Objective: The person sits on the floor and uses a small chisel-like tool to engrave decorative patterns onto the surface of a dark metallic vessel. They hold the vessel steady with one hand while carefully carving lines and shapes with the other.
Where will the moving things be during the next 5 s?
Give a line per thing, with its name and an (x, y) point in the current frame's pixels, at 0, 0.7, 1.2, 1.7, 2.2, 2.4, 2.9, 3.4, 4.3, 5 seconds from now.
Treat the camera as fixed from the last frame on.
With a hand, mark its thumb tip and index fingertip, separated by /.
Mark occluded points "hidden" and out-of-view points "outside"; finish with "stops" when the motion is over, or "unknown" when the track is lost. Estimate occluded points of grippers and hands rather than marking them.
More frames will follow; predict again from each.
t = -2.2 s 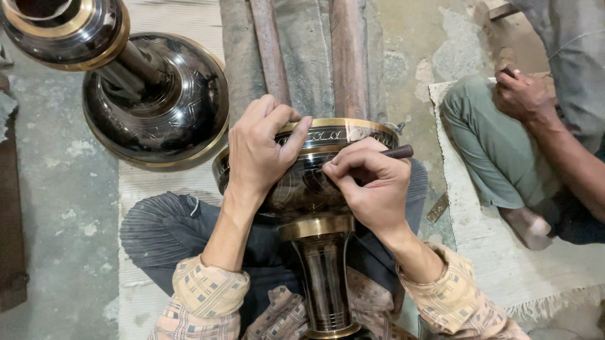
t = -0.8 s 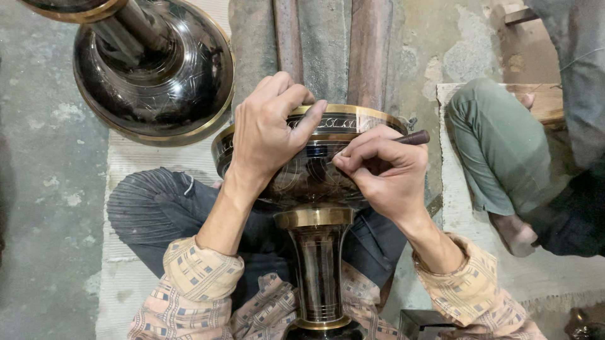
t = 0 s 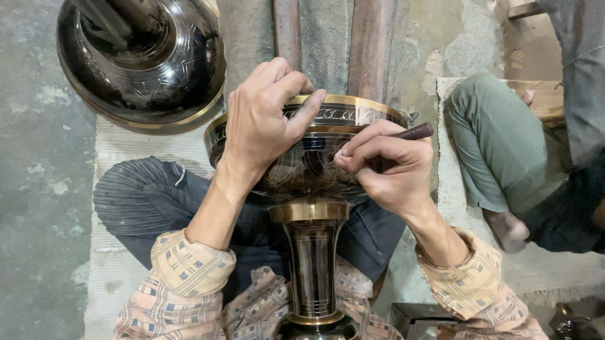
black and brass engraved vessel: (306, 176) (308, 176) (312, 175) (322, 174) (321, 173) (321, 174) (318, 174) stops
dark-handled engraving chisel: (389, 140) (392, 152) (391, 151) (399, 167) (397, 170) (396, 170) (393, 178) (392, 183) (388, 190) (382, 197)
right hand: (345, 156)/(353, 165) (354, 169)/(357, 177) (355, 170)/(361, 177) (370, 155)/(380, 165) (367, 157)/(375, 169) (367, 156)/(375, 167) (363, 163)/(371, 175) (363, 167)/(369, 179) (358, 174)/(364, 187) (349, 180)/(357, 195)

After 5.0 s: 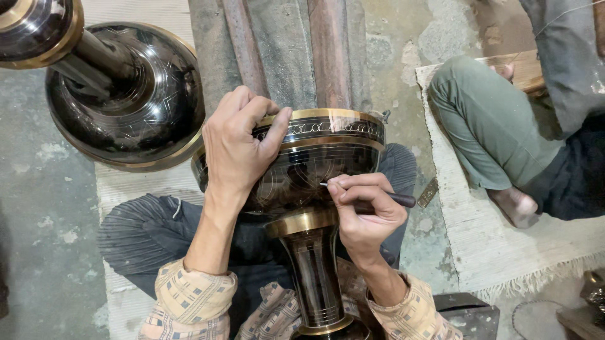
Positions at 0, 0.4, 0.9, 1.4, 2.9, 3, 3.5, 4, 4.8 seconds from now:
dark-handled engraving chisel: (369, 193) (367, 193) (362, 235) (367, 239) (362, 139) (362, 139) (362, 140) (362, 138) (363, 143)
left hand: (288, 110)/(270, 113) (287, 110)/(271, 114) (286, 112)/(271, 113) (251, 120)/(240, 127) (276, 107)/(261, 111) stops
right hand: (332, 184)/(341, 197) (330, 185)/(339, 198) (341, 236)/(339, 237) (323, 286)/(320, 298) (317, 153)/(320, 148) (316, 152)/(320, 150) (315, 156)/(331, 165) (316, 155)/(334, 169) (320, 164)/(340, 176)

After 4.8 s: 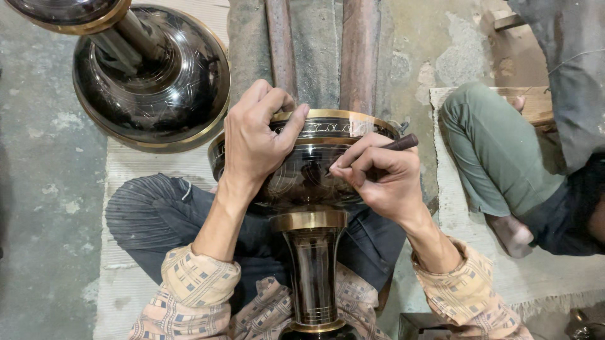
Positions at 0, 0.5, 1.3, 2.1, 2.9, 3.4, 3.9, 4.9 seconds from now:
black and brass engraved vessel: (306, 187) (309, 186) (311, 186) (319, 188) (320, 188) (318, 188) (317, 187) (313, 187)
dark-handled engraving chisel: (376, 154) (377, 159) (378, 166) (389, 178) (389, 181) (386, 186) (384, 194) (372, 208)
right hand: (337, 166)/(355, 178) (342, 168)/(356, 181) (345, 179)/(364, 192) (371, 168)/(383, 185) (369, 169)/(382, 188) (368, 174)/(379, 195) (363, 180)/(375, 203) (348, 191)/(360, 216)

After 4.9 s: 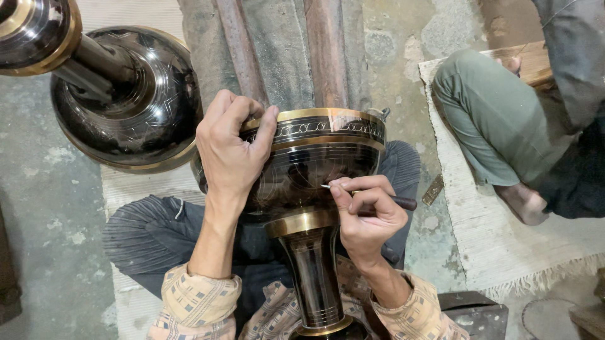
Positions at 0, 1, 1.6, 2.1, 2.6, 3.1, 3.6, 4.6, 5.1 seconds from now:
dark-handled engraving chisel: (369, 195) (354, 144) (353, 143) (352, 141) (353, 142) (356, 144) (359, 148) (380, 165) (380, 168)
left hand: (273, 108)/(257, 115) (272, 108)/(256, 114) (271, 106)/(255, 112) (270, 106)/(254, 114) (270, 106)/(253, 113) (270, 106)/(253, 113) (270, 106)/(254, 113) (273, 110)/(259, 115) (291, 120)/(259, 116)
right hand: (335, 185)/(350, 208) (313, 153)/(331, 165) (314, 153)/(332, 167) (311, 157)/(333, 170) (314, 159)/(332, 169) (317, 164)/(338, 175) (325, 166)/(339, 178) (350, 160)/(364, 177) (346, 160)/(361, 179)

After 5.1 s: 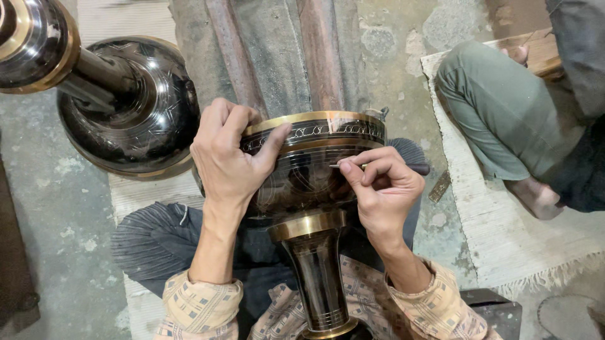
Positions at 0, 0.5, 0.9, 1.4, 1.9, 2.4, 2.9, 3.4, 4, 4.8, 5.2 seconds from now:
dark-handled engraving chisel: (380, 168) (377, 172) (377, 177) (373, 185) (365, 196) (373, 205) hidden hidden (368, 159) (336, 145) (336, 147)
left hand: (286, 124)/(254, 123) (288, 125)/(257, 122) (287, 124)/(255, 121) (287, 124)/(255, 123) (286, 124)/(254, 122) (286, 125)/(252, 124) (271, 129)/(238, 142) (187, 161)/(197, 179) (269, 115)/(246, 121) stops
right hand: (346, 162)/(362, 180) (344, 166)/(359, 187) (344, 170)/(357, 190) (338, 178)/(352, 198) (330, 185)/(345, 209) (346, 202)/(358, 210) (339, 283)/(331, 296) (328, 295)/(344, 299) (328, 177)/(327, 158) (295, 157)/(299, 163) (297, 162)/(306, 170)

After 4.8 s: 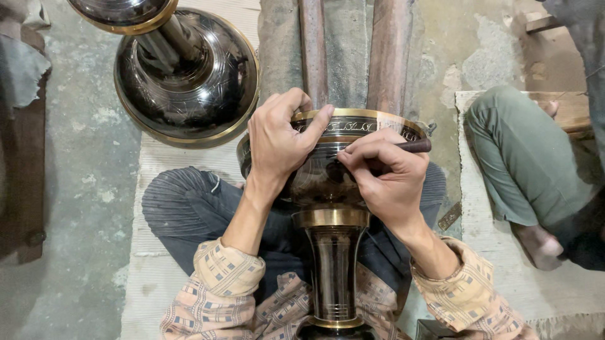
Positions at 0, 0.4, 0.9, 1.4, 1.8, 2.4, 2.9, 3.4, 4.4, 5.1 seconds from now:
dark-handled engraving chisel: (388, 150) (386, 152) (386, 145) (388, 145) (388, 146) (391, 150) (394, 157) (395, 161) (416, 171) (415, 173)
right hand: (344, 152)/(350, 158) (344, 158)/(352, 166) (344, 159)/(354, 168) (348, 161)/(357, 169) (359, 167)/(362, 176) (353, 169)/(364, 180) (368, 177)/(369, 185) (375, 183)/(375, 191) (382, 161)/(390, 174) (382, 163)/(390, 178)

